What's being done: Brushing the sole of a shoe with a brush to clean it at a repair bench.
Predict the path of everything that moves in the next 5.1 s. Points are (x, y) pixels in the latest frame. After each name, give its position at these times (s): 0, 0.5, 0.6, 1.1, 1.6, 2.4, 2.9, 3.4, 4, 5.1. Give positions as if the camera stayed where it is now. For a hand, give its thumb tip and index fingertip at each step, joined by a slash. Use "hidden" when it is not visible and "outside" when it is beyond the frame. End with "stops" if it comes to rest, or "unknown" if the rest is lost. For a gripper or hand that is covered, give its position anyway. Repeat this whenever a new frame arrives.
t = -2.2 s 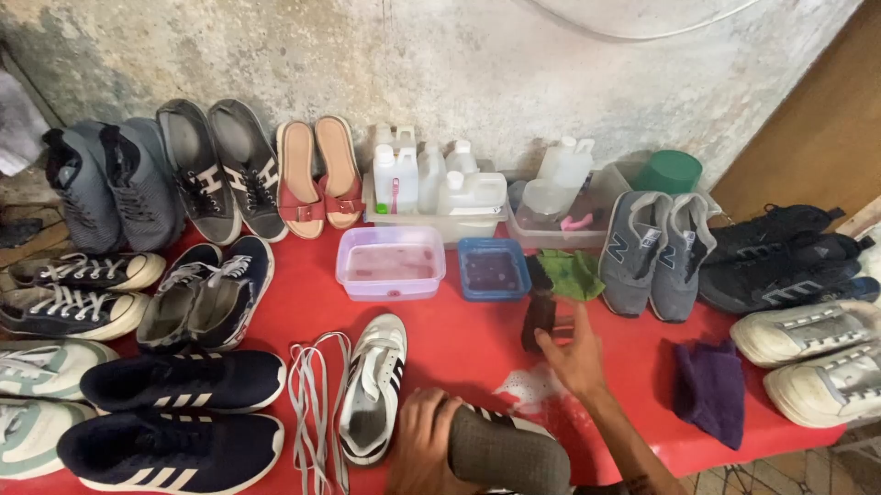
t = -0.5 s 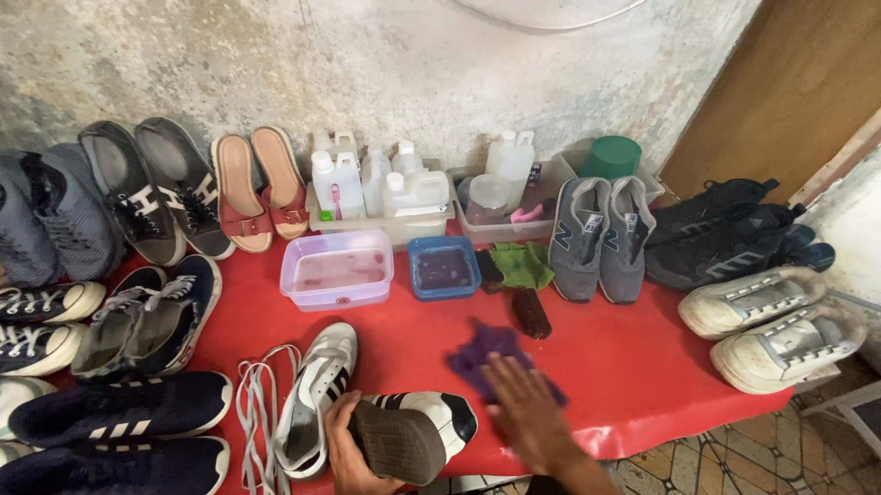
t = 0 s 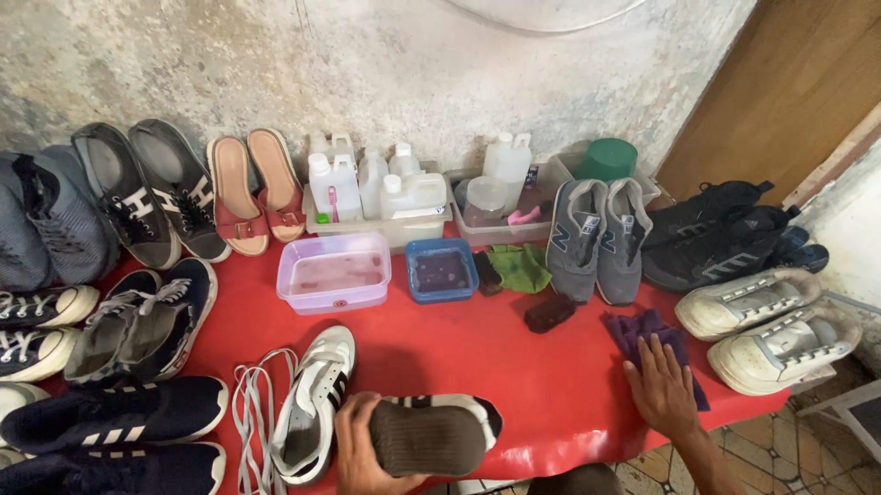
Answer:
white sneaker with black stripes and brown sole: (420, 436) (428, 426) (429, 428) (423, 426) (417, 426) (415, 429) (434, 423) (418, 426) (414, 430) (440, 433)
dark brown scrubbing brush: (549, 312) (549, 312) (536, 319) (490, 292) (394, 264) (396, 254) (360, 421) (359, 441) (371, 442) (414, 390)
left hand: (437, 462)/(378, 399) (445, 449)/(398, 393) (448, 453)/(397, 393) (437, 447)/(390, 392) (433, 443)/(386, 389) (431, 444)/(384, 393) (448, 460)/(407, 384) (444, 468)/(409, 384) (437, 464)/(411, 397) (443, 465)/(418, 391)
right hand: (626, 372)/(641, 340) (563, 311)/(546, 281) (553, 316)/(539, 299) (521, 305)/(517, 281) (445, 275)/(427, 260) (444, 263)/(438, 247) (459, 393)/(434, 382) (426, 441)/(420, 403) (425, 468)/(410, 440) (447, 412)/(439, 383)

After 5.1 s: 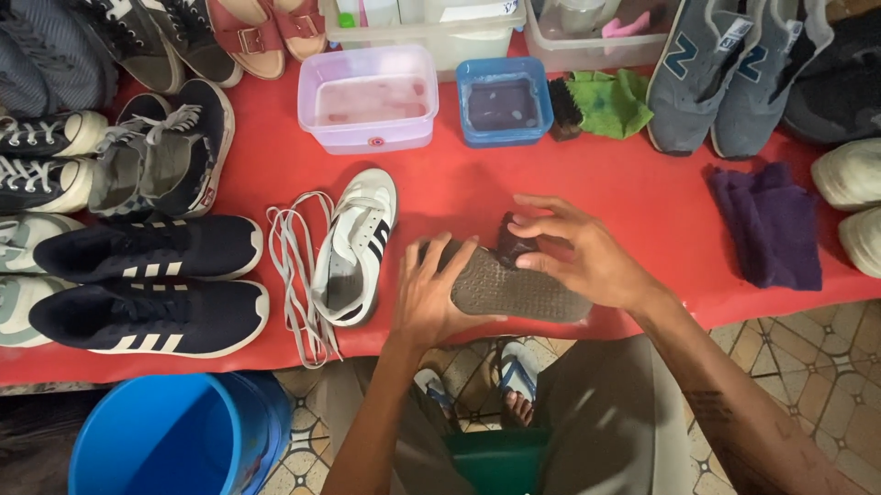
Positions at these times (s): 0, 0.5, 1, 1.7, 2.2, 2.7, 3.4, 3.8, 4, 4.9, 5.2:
white sneaker with black stripes and brown sole: (498, 287) (493, 285) (480, 284) (481, 283) (477, 280) (481, 280) (481, 280) (482, 280) (479, 279) (486, 277) (487, 280)
dark brown scrubbing brush: (516, 239) (517, 246) (505, 277) (503, 278) (510, 267) (521, 243) (515, 252) (522, 261) (516, 269) (507, 284) (529, 264)
left hand: (500, 318)/(476, 241) (498, 317)/(474, 240) (494, 312)/(470, 240) (489, 314)/(467, 242) (487, 299)/(465, 241) (493, 311)/(466, 242) (497, 312)/(465, 243) (495, 312)/(466, 242) (493, 310)/(466, 240) (494, 315)/(468, 239) (498, 316)/(469, 239)
right hand: (517, 268)/(508, 234) (506, 281)/(506, 233) (494, 320)/(478, 274) (475, 316)/(473, 271) (482, 302)/(487, 257) (487, 268)/(504, 223) (485, 288)/(495, 244) (490, 290)/(502, 241) (491, 296)/(499, 250) (499, 301)/(501, 253) (500, 300)/(505, 249)

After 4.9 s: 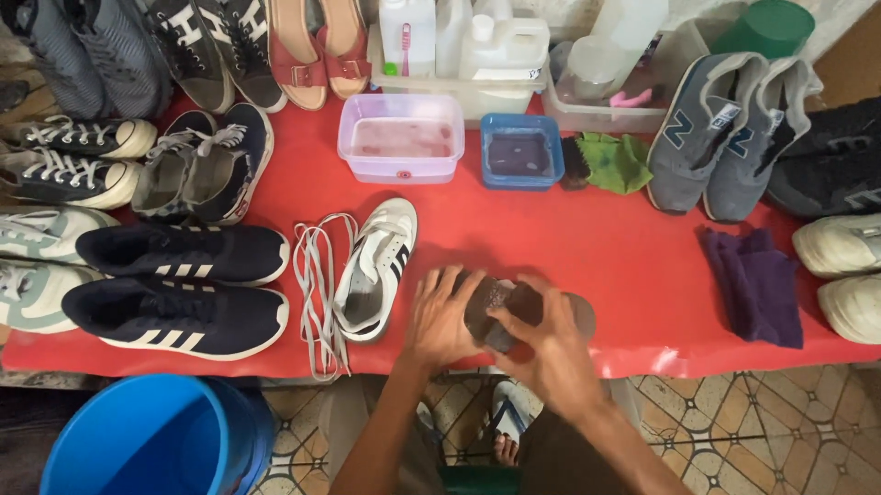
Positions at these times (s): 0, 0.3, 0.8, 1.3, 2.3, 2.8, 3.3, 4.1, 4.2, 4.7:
dark brown scrubbing brush: (516, 315) (539, 298) (546, 292) (549, 298) (543, 310) (542, 312) (539, 316) (536, 311) (553, 286) (544, 290)
right hand: (507, 331)/(513, 286) (511, 328)/(519, 282) (517, 315)/(528, 281) (523, 313)/(539, 275) (535, 327)/(538, 279) (530, 312)/(545, 277) (530, 318)/(540, 279) (524, 306)/(536, 274) (521, 310)/(536, 272) (510, 309)/(526, 276)

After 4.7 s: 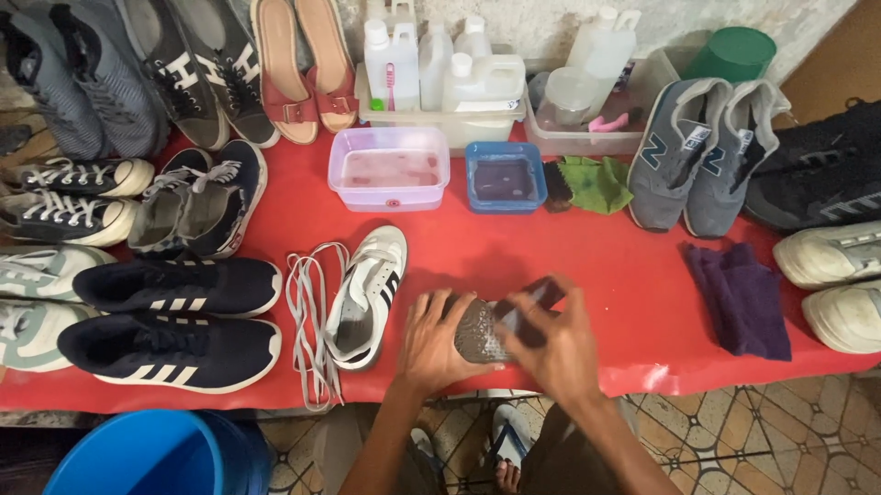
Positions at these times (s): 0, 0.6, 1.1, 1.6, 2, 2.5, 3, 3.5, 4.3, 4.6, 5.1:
dark brown scrubbing brush: (530, 311) (509, 323) (510, 313) (520, 308) (504, 328) (495, 320) (501, 307) (508, 308) (515, 336) stops
right hand: (498, 331)/(512, 298) (533, 303)/(518, 286) (483, 334)/(493, 301) (487, 329)/(503, 297) (474, 357)/(497, 307) (483, 331)/(502, 285) (474, 332)/(480, 297) (484, 330)/(492, 298) (498, 345)/(503, 308) (507, 348)/(509, 308) (517, 339)/(526, 295)

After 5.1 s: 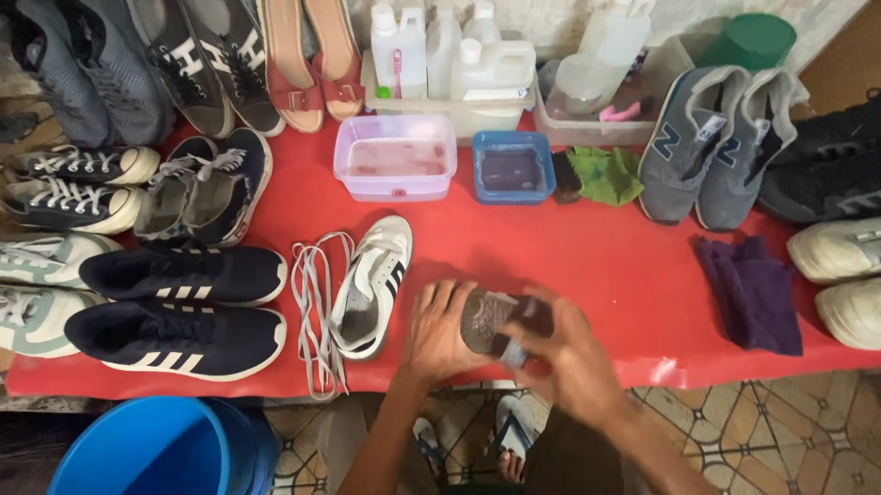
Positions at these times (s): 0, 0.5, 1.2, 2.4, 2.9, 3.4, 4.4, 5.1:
dark brown scrubbing brush: (523, 329) (527, 332) (537, 324) (547, 308) (549, 308) (545, 310) (542, 321) (536, 333)
right hand: (522, 329)/(531, 285) (542, 314)/(532, 289) (521, 360)/(512, 322) (517, 325)/(522, 302) (507, 332)/(512, 299) (514, 328)/(527, 292) (528, 351)/(526, 308) (524, 315)/(541, 283)

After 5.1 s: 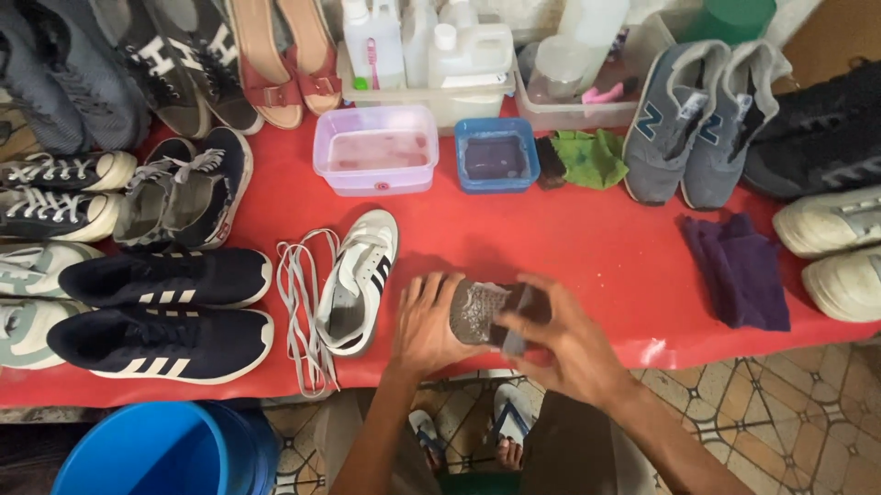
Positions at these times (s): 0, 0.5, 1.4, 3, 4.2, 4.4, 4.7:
dark brown scrubbing brush: (522, 318) (516, 319) (535, 291) (506, 292) (510, 295) (499, 304) (515, 299)
right hand: (509, 300)/(526, 267) (503, 307)/(519, 263) (502, 314)/(513, 277) (471, 319)/(482, 281) (475, 319)/(486, 283) (476, 321)/(484, 286) (481, 325)/(491, 284)

